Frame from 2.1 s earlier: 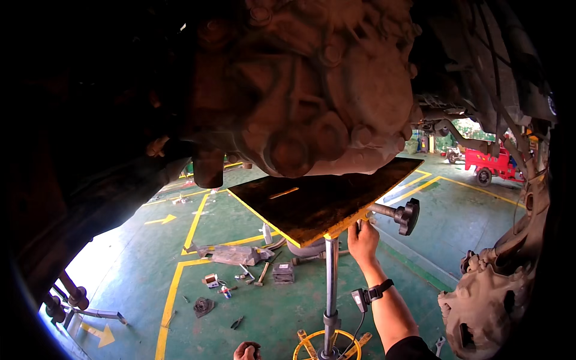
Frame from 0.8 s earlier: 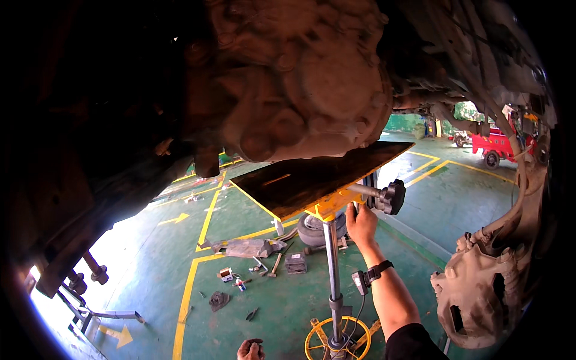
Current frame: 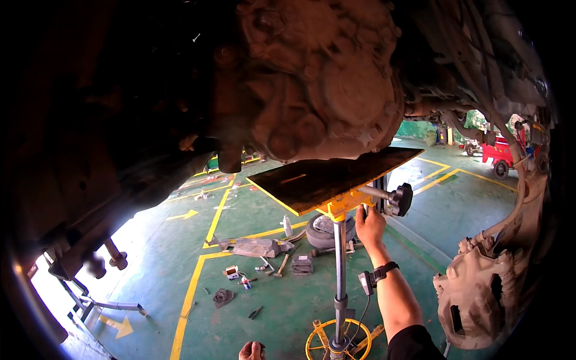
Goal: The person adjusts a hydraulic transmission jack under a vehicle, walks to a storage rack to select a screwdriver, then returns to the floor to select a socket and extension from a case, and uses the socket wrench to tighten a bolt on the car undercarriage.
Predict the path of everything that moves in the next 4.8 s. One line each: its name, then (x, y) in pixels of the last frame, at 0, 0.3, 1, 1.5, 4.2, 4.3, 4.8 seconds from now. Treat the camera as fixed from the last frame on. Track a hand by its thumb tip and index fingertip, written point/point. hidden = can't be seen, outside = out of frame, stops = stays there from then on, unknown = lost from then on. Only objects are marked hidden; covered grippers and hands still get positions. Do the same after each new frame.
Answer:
yellow hydraulic transmission jack: (340, 265) (341, 264) (340, 263) (339, 266) (340, 288) stops
small dark bolt: (258, 346) (257, 349) (253, 353) (233, 275) (194, 308) (201, 317) (223, 340)
left hand: (256, 343)/(262, 350) (256, 348)/(263, 350) (250, 348)/(259, 350) (234, 272)/(243, 278) (198, 308)/(196, 315) (203, 314)/(200, 321) (228, 338)/(222, 342)
right hand: (360, 207)/(365, 207) (361, 206)/(365, 207) (361, 207)/(365, 206) (360, 207)/(364, 207) (317, 55)/(372, 60) (339, 37)/(385, 42) (342, 25)/(376, 9)

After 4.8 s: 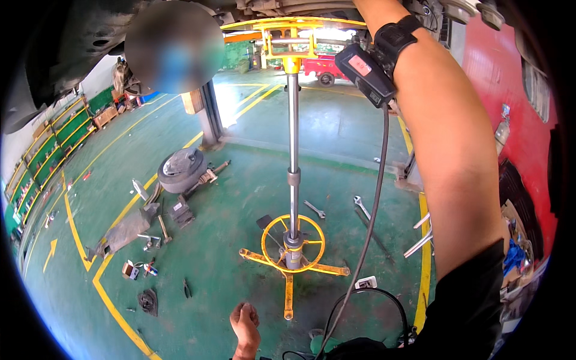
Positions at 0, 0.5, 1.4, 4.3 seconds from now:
small dark bolt: (247, 311) (241, 302) (238, 305) (237, 319)
left hand: (247, 305)/(249, 314) (240, 294)/(241, 302) (238, 298)/(240, 305) (233, 317)/(236, 314)

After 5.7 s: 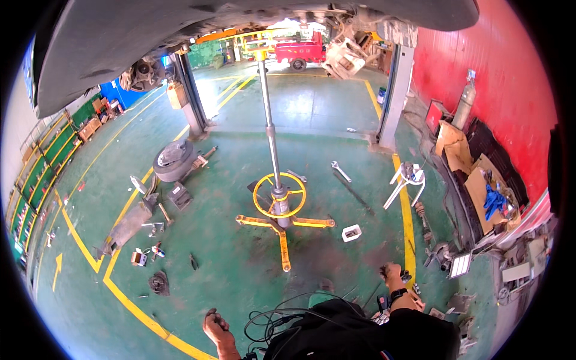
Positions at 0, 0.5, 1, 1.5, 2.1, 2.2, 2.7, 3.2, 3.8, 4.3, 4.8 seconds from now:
small dark bolt: (218, 319) (249, 281) (294, 229) (304, 194) (309, 186) (310, 192) (316, 205) (312, 199) (315, 194) (319, 192) (319, 192)
left hand: (213, 315)/(214, 309) (242, 271)/(249, 274) (289, 218)/(295, 224) (304, 190)/(306, 189) (308, 182)/(308, 181) (309, 189)/(308, 187) (314, 203)/(310, 200) (310, 196)/(305, 195) (311, 191)/(312, 192) (316, 187)/(315, 190) (320, 186)/(316, 188)
right hand: (387, 264)/(384, 265) (392, 263)/(390, 264) (401, 260)/(399, 261) (399, 248)/(398, 249) (389, 208)/(385, 208) (387, 198)/(384, 199) (377, 187)/(375, 190) (376, 187)/(375, 189) (375, 190)/(374, 193) (379, 187)/(378, 190) (383, 191)/(381, 194)

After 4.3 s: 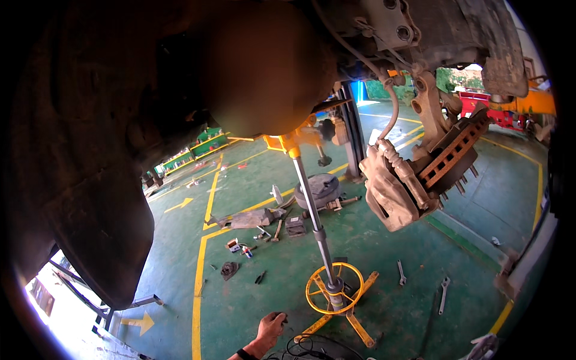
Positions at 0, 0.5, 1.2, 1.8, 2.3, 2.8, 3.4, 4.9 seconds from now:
small dark bolt: (283, 320) (282, 320) (283, 325) (276, 331) (278, 333) (276, 344) (235, 348) (231, 295)
left hand: (283, 315)/(286, 316) (287, 318)/(289, 316) (284, 317)/(288, 318) (282, 324)/(284, 319) (282, 323)/(286, 324) (280, 335)/(283, 333) (234, 341)/(238, 338) (234, 297)/(234, 292)
right hand: (420, 355)/(414, 358) outside outside outside outside outside (393, 353)/(397, 347) (240, 291)/(242, 293)

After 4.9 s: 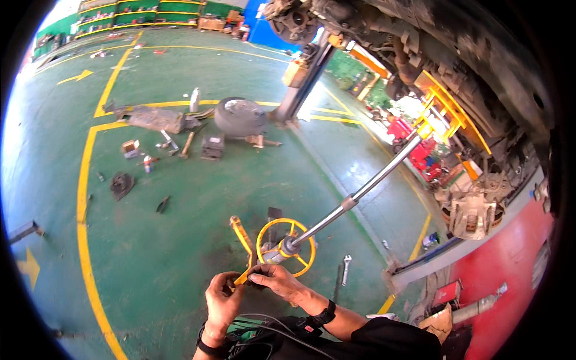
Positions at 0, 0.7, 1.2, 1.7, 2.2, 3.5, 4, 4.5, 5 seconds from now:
small dark bolt: (232, 284) (243, 256) (262, 268) (191, 212) (176, 211) (208, 291) (177, 319) (139, 294) (108, 304)
left hand: (241, 287)/(237, 278) (249, 258)/(250, 255) (277, 268)/(280, 264) (198, 206)/(203, 209) (185, 206)/(185, 213) (217, 294)/(214, 298) (188, 320)/(188, 322) (153, 292)/(148, 295) (135, 273)/(131, 276)
right hand: (253, 277)/(249, 277) (251, 254)/(246, 264) (276, 269)/(269, 277) (283, 290)/(275, 292) outside unknown

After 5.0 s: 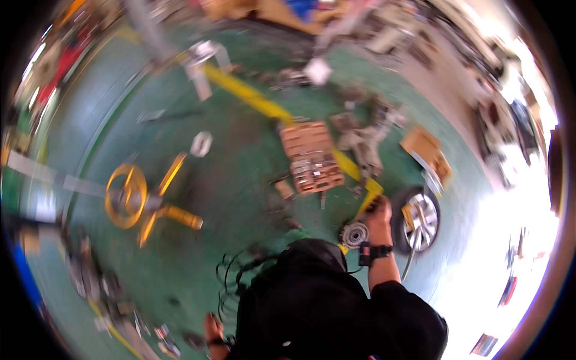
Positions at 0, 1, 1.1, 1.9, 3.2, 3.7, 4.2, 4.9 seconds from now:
small dark bolt: (247, 321) (310, 339) (306, 344) outside outside outside outside outside
left hand: (207, 309)/(211, 311) (307, 342)/(305, 339) (301, 347)/(299, 344) outside outside outside outside outside
right hand: (382, 195)/(379, 199) (186, 199)/(190, 202) (169, 216)/(173, 219) (111, 293)/(113, 294) (100, 341)/(101, 343) (101, 337)/(102, 339) (86, 330)/(86, 331) (74, 332)/(74, 330)

